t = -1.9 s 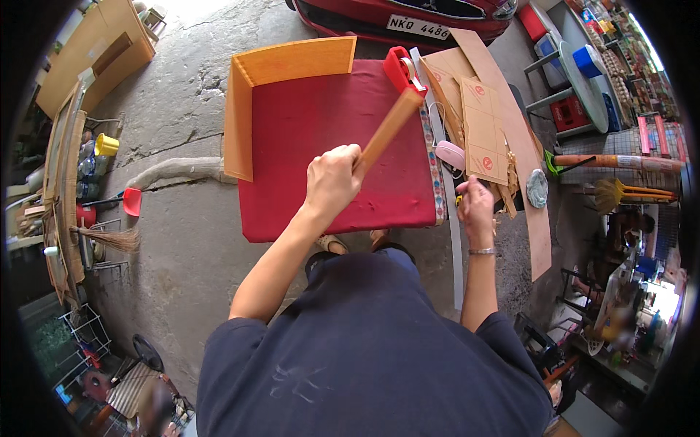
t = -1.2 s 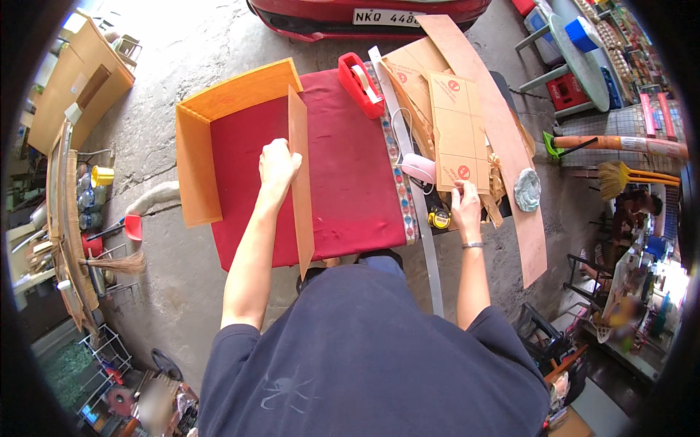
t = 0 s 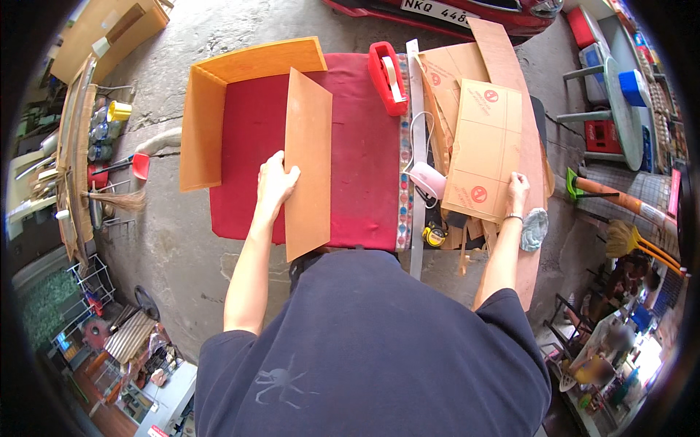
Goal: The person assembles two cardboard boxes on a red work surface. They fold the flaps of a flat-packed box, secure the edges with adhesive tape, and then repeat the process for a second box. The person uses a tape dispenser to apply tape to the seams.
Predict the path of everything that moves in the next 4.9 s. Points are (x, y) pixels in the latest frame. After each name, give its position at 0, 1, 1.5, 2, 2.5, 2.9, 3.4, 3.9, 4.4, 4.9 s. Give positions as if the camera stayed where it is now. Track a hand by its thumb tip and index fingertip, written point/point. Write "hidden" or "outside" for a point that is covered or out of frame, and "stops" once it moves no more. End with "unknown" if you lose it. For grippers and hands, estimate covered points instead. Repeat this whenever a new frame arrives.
plain brown paper-covered panel: (310, 162) (314, 178) (314, 178) (314, 178) (314, 178) (314, 178) (314, 178) (314, 178) (317, 177) (308, 186)
brown panel with red printed logos: (483, 150) (412, 178) (218, 201) (206, 256) (211, 233) (205, 224) (218, 222) (214, 224) (211, 229) (207, 256)
left hand: (295, 166)/(290, 161) (288, 176)/(274, 164) (175, 285)/(194, 254) (198, 268)/(192, 255) (209, 235)/(206, 231) (231, 238)/(227, 230) (235, 228)/(241, 224) (234, 228)/(236, 225) (212, 227)/(214, 224) (178, 246)/(178, 243)
right hand: (513, 171)/(511, 173) (461, 261)/(459, 263) (274, 235)/(277, 234) (238, 268)/(232, 233) (264, 262)/(257, 254) (261, 246)/(257, 239) (365, 214)/(382, 209) (342, 200)/(379, 201) (362, 193)/(373, 191) (370, 196)/(375, 180)

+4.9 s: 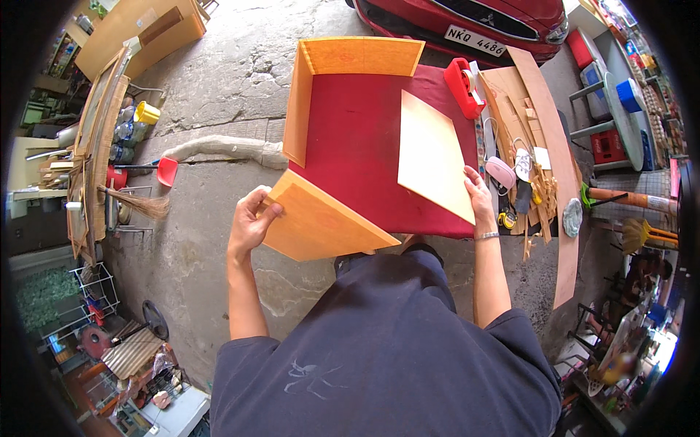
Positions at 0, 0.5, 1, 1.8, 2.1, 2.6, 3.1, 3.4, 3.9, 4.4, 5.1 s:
plain brown paper-covered panel: (433, 155) (424, 126) (436, 102) (431, 88) (431, 87) (434, 84) (442, 70) (442, 67) (440, 66) (433, 71) (431, 71)
brown panel with red printed logos: (317, 222) (359, 188) (381, 153) (376, 145) (377, 143) (387, 133) (384, 133) (384, 136) (387, 134) (386, 129) (391, 124)
left hand: (283, 205)/(282, 202) (329, 159)/(329, 162) (356, 122)/(354, 127) (350, 112)/(352, 114) (353, 103)/(357, 103) (371, 76)/(370, 80) (366, 81)/(365, 82) (366, 82)/(365, 84) (369, 81)/(366, 81) (371, 83)/(368, 74) (370, 81)/(367, 72)
right hand: (465, 178)/(465, 167) (459, 149)/(450, 144) (456, 133)/(449, 128) (448, 125)/(442, 122) (452, 125)/(445, 121) (453, 129)/(446, 124) (443, 131)/(439, 124) (440, 135)/(439, 133) (439, 133)/(438, 131) (448, 138)/(451, 132) (442, 148)/(446, 142)

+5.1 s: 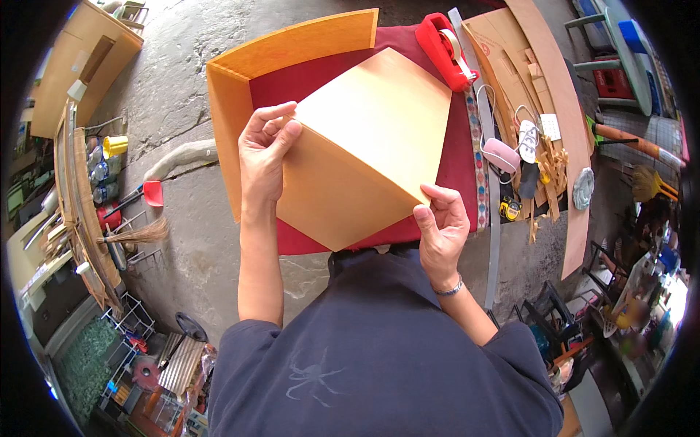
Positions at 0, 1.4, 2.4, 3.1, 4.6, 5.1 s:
plain brown paper-covered panel: (383, 117) (368, 117) (358, 145) (369, 164) (337, 132) (336, 132)
brown panel with red printed logos: (341, 190) (330, 190) (373, 219) (412, 223) (424, 191) (419, 185)
left hand: (298, 124)/(291, 106) (308, 123)/(301, 108) (308, 195)/(296, 203) (330, 251)/(339, 240) (327, 186)/(334, 168) (325, 189)/(333, 173)
right hand: (418, 206)/(425, 188) (431, 208)/(440, 189) (476, 176)/(478, 160) (458, 103)/(451, 89) (445, 96)/(437, 83) (438, 87)/(434, 77)

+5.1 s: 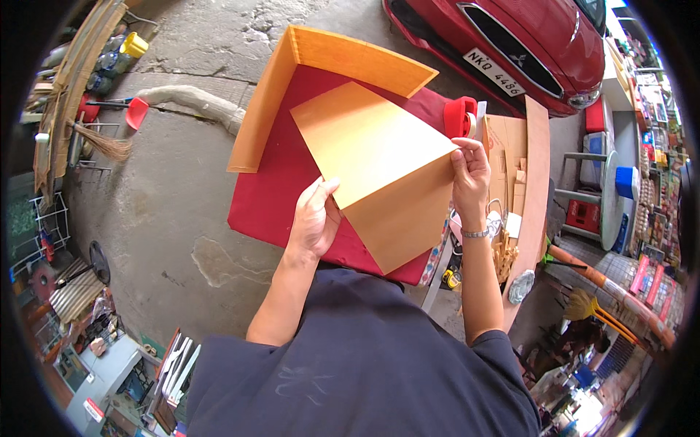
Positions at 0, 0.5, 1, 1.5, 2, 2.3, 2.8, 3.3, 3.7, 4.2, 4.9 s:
plain brown paper-covered panel: (366, 140) (371, 139) (373, 138) (369, 138) (374, 137) (375, 135) (374, 135) (371, 133) (371, 134) (371, 133) (380, 135)
brown panel with red printed logos: (402, 215) (399, 206) (400, 201) (399, 204) (400, 199) (402, 199) (400, 199) (401, 198) (402, 198) (402, 197) (411, 196)
left hand: (332, 179)/(344, 170) (329, 184)/(338, 173) (329, 183)/(342, 178) (334, 183)/(349, 180) (335, 180)/(348, 178) (332, 182)/(344, 179) (326, 183)/(331, 178) (331, 194)/(339, 191) (338, 193)/(342, 191) (338, 193)/(342, 190) (330, 193)/(334, 190)
right hand: (455, 149)/(455, 140) (452, 143)/(450, 134) (457, 141)/(453, 131) (460, 141)/(455, 130) (458, 140)/(454, 130) (457, 141)/(453, 130) (459, 139)/(455, 132) (462, 139)/(457, 132) (462, 138)/(457, 132) (462, 137)/(456, 131) (480, 150)/(477, 153)

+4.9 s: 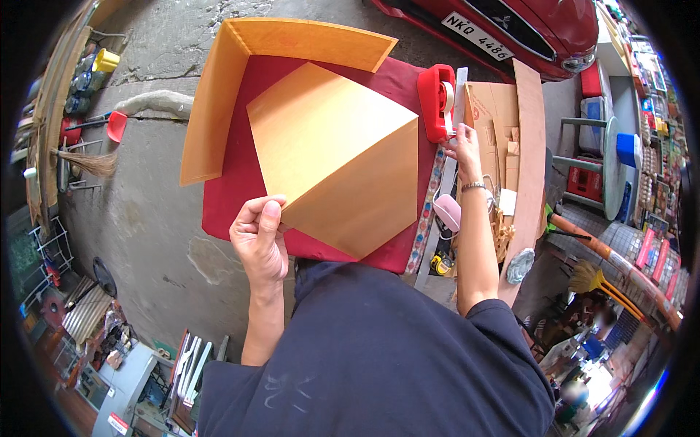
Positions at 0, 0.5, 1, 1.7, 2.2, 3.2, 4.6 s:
plain brown paper-covered panel: (319, 128) (320, 123) (320, 123) (318, 125) (299, 130) (279, 133) (286, 130)
brown panel with red printed logos: (364, 194) (364, 194) (365, 195) (361, 196) (342, 209) (301, 239) (341, 198)
strip of masking tape: hidden hidden (449, 118) (464, 138) (317, 203) (302, 209) (307, 209)
left hand: (269, 205)/(274, 199) (265, 204)/(270, 199) (262, 204)/(270, 199) (266, 203)/(273, 199) (285, 200)/(286, 197) (290, 203)/(293, 200) (290, 198)/(284, 186)
right hand: (462, 122)/(459, 125) (453, 118)/(446, 124) (454, 124)/(450, 125) (460, 144)/(459, 143) (325, 201)/(327, 202) (302, 191)/(322, 193) (309, 206)/(317, 224)

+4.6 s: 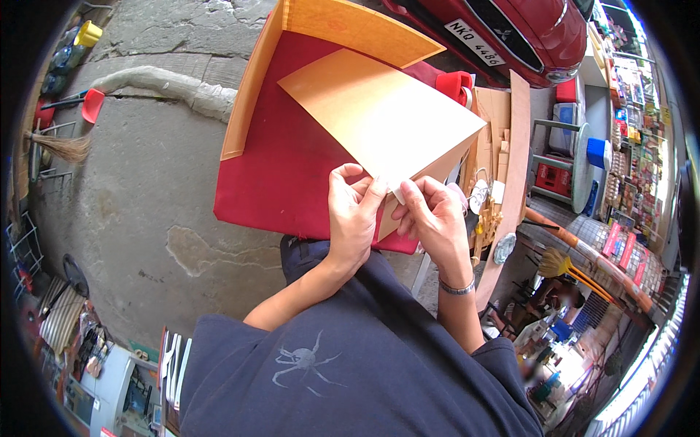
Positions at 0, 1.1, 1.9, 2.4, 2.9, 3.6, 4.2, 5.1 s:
plain brown paper-covered panel: (377, 113) (391, 114) (395, 114) (393, 115) stops
brown panel with red printed logos: (429, 180) (440, 172) (429, 180) (425, 181) (421, 184) (421, 185) (422, 184) (429, 185)
left hand: (380, 177)/(362, 165) (381, 174)/(382, 177) (367, 180)/(369, 180) (369, 177)/(373, 178) (369, 175)/(375, 177) (373, 176)/(380, 174) (373, 186)/(371, 178) (391, 202)/(377, 182)
right hand: (402, 185)/(401, 202) (403, 192)/(399, 199) (476, 130)/(474, 117) (478, 131)/(475, 120) (478, 131)/(475, 117) stops

